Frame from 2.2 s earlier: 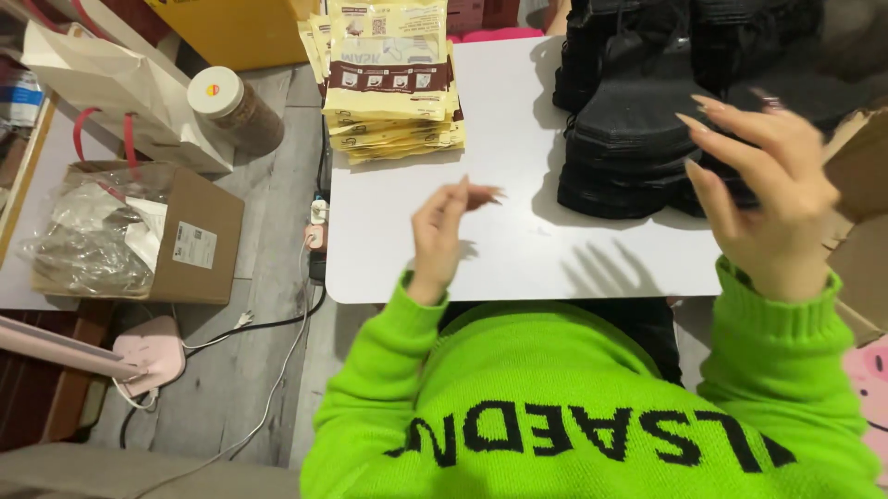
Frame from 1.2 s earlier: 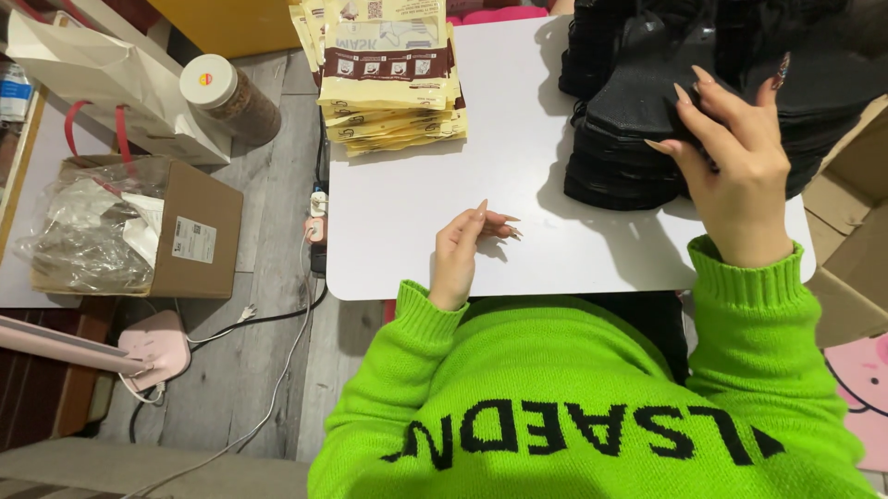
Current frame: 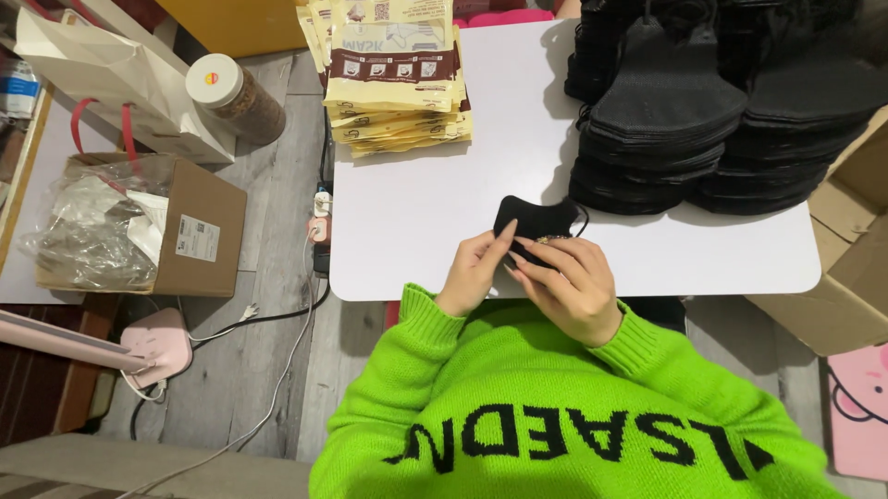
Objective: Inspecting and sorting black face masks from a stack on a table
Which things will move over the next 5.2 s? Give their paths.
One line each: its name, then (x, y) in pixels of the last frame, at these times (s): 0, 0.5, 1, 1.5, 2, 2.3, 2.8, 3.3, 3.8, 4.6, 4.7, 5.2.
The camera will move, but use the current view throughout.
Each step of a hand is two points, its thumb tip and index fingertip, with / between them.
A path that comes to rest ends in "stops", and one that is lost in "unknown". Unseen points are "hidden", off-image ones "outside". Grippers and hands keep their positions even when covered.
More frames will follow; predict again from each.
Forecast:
black face mask: (534, 229) (505, 226) (515, 234) (515, 233) (516, 232) (512, 230) (508, 223) (512, 219) (499, 210) (503, 206) (503, 205) hidden
black face mask: (663, 89) (663, 89) (663, 89) (663, 89) (659, 90) (660, 99) (661, 94) (611, 240) (540, 236) (536, 232) stops
left hand: (507, 233)/(522, 244) (473, 220)/(488, 233) (487, 218)/(483, 253) (489, 216)/(468, 254) (488, 217)/(471, 255) (481, 214)/(464, 251) (487, 217)/(496, 202) (497, 220)/(499, 200) (492, 216)/(504, 209) (492, 226)/(504, 213) stops
right hand: (514, 267)/(516, 263) (515, 286)/(511, 263) (654, 147)/(671, 108) (646, 152)/(657, 114) (650, 146)/(670, 122) (658, 145)/(680, 127) (701, 131)/(694, 134) (595, 258)/(589, 261) (541, 268)/(515, 249) (544, 253)/(517, 247) stops

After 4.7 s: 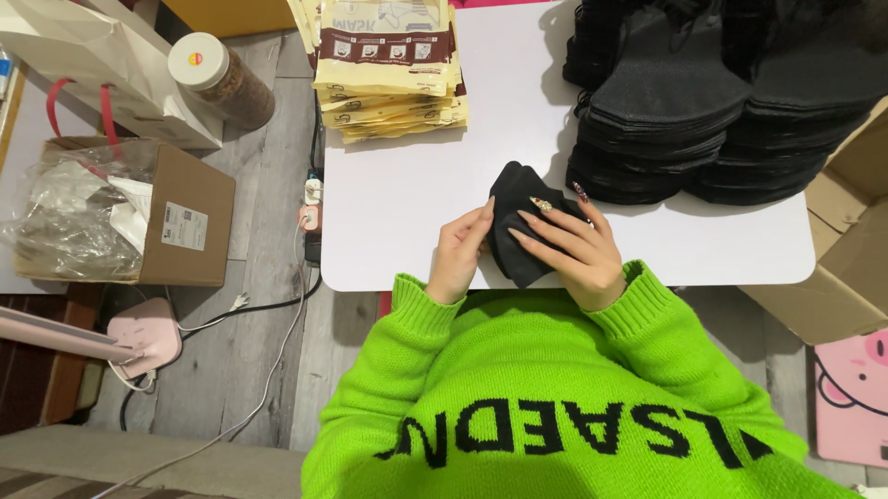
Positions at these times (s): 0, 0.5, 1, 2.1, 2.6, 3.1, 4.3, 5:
black face mask: (669, 72) (669, 72) (669, 72) (669, 72) (669, 72) (666, 83) (691, 203) (594, 224)
left hand: (487, 215)/(502, 201) (485, 214)/(503, 201) (493, 221)/(506, 207) (486, 206)/(504, 210) (488, 207)/(500, 227) (489, 208)/(507, 219) (488, 206)/(504, 222) (482, 210)/(494, 215)
right hand: (543, 247)/(512, 239) (538, 247)/(511, 238) (540, 248)/(512, 235) (672, 150)/(706, 106) (667, 132)/(684, 96) (664, 135)/(685, 108) (716, 259)/(725, 220) (604, 248)/(601, 255)

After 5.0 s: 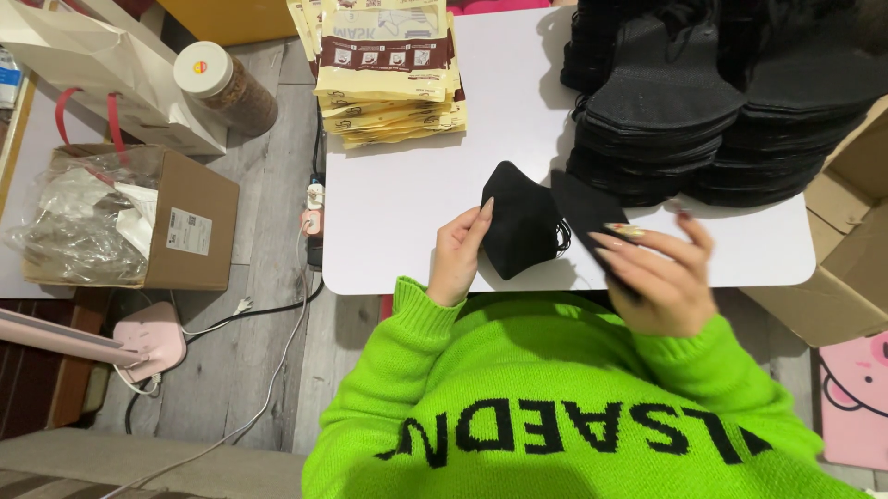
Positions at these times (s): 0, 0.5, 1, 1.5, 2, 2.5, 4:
black face mask: (520, 218) (495, 207) hidden hidden hidden hidden hidden
black face mask: (594, 225) (531, 210) (526, 213) (526, 216) stops
black face mask: (663, 78) (663, 78) (663, 78) (663, 78) (663, 78) (663, 78) (792, 152)
left hand: (484, 212)/(495, 217) (485, 206)/(502, 196) (485, 209)/(500, 196) (484, 211)/(502, 198) (492, 214)/(505, 200) (492, 215)/(506, 216) (492, 213)/(506, 223)
right hand: (605, 250)/(602, 256) (529, 250)/(504, 242) (529, 254)/(501, 246) (524, 258)/(498, 250) (526, 259)/(500, 247) (683, 134)/(695, 104) (792, 159)/(815, 167)

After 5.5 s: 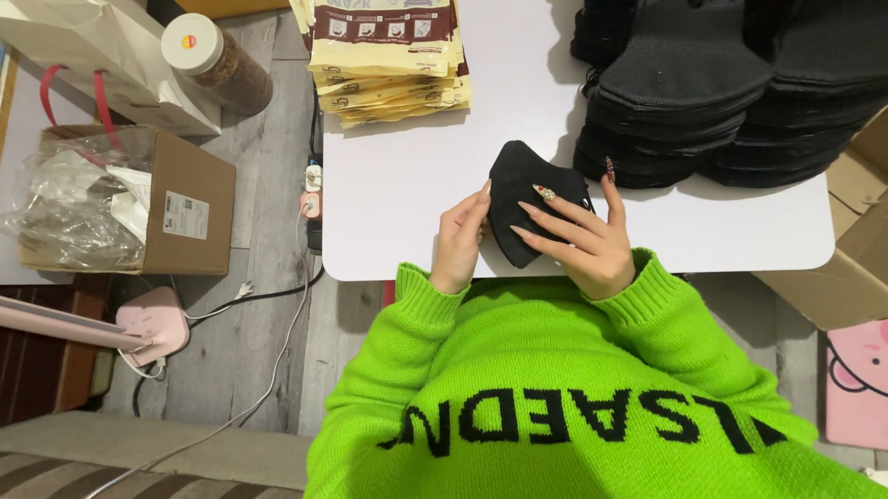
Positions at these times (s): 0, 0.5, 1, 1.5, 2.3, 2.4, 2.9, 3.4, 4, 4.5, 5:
left hand: (490, 192)/(506, 177) (490, 193)/(507, 178) (501, 197)/(512, 183) (494, 195)/(503, 207) (498, 193)/(512, 192) (500, 194)/(514, 195) (501, 196)/(514, 200) (504, 192)/(516, 202) (506, 196)/(518, 204) stops
right hand: (545, 243)/(518, 238) (544, 238)/(517, 240) (543, 241)/(515, 242) (630, 210)/(636, 198) (697, 123)/(705, 84) (697, 121)/(706, 83) (703, 120)/(712, 82) (706, 123)/(750, 75) (698, 121)/(736, 75) (697, 116)/(716, 85) (691, 114)/(709, 87)

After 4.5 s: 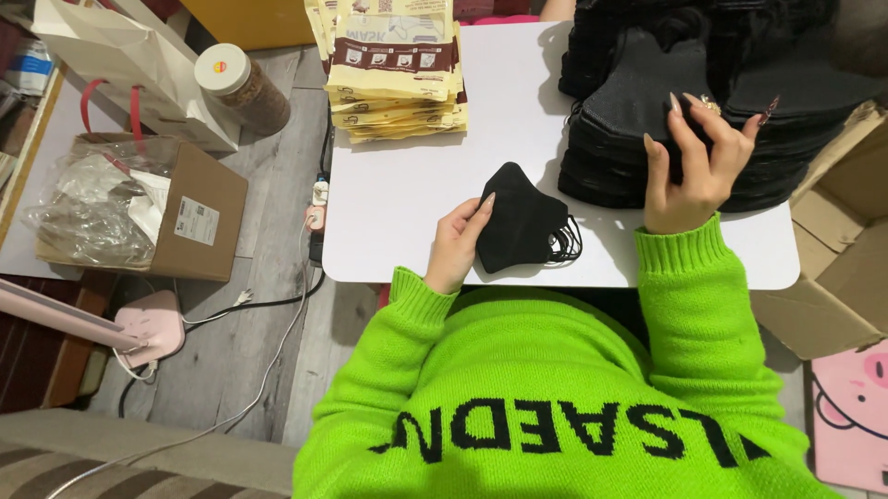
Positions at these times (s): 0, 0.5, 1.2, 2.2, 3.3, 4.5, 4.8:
black face mask: (520, 219) (519, 219) (519, 220) (518, 219) (493, 218) (492, 195) hidden
black face mask: (649, 89) (645, 91) (653, 88) (685, 148) (534, 206) (526, 205) (522, 209)
left hand: (491, 203)/(502, 214) (490, 203)/(500, 216) (491, 203)/(502, 215) (490, 202)/(489, 227) (480, 202)/(491, 197) stops
right hand: (656, 137)/(672, 111) (652, 135)/(667, 113) (662, 145)/(675, 122) (715, 203)/(703, 182) (536, 249)/(523, 239) (528, 248)/(503, 244) (520, 258)/(497, 250)

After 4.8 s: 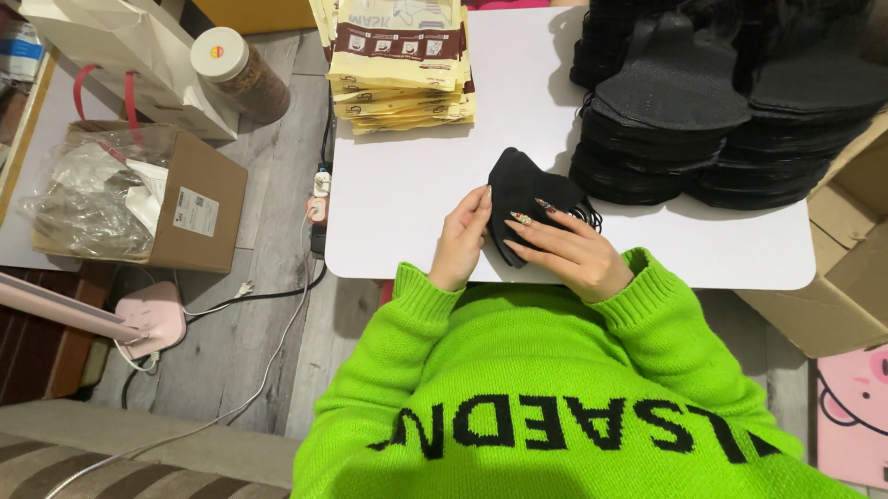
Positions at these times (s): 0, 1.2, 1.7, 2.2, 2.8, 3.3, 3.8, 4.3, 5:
left hand: (483, 203)/(493, 185) (515, 225)/(523, 199) (496, 212)/(501, 188) (507, 211)/(517, 196) stops
right hand: (531, 254)/(507, 246) (553, 217)/(570, 183) (550, 218)/(567, 178) (553, 214)/(570, 179) (555, 215)/(568, 180) (555, 214)/(567, 182) stops

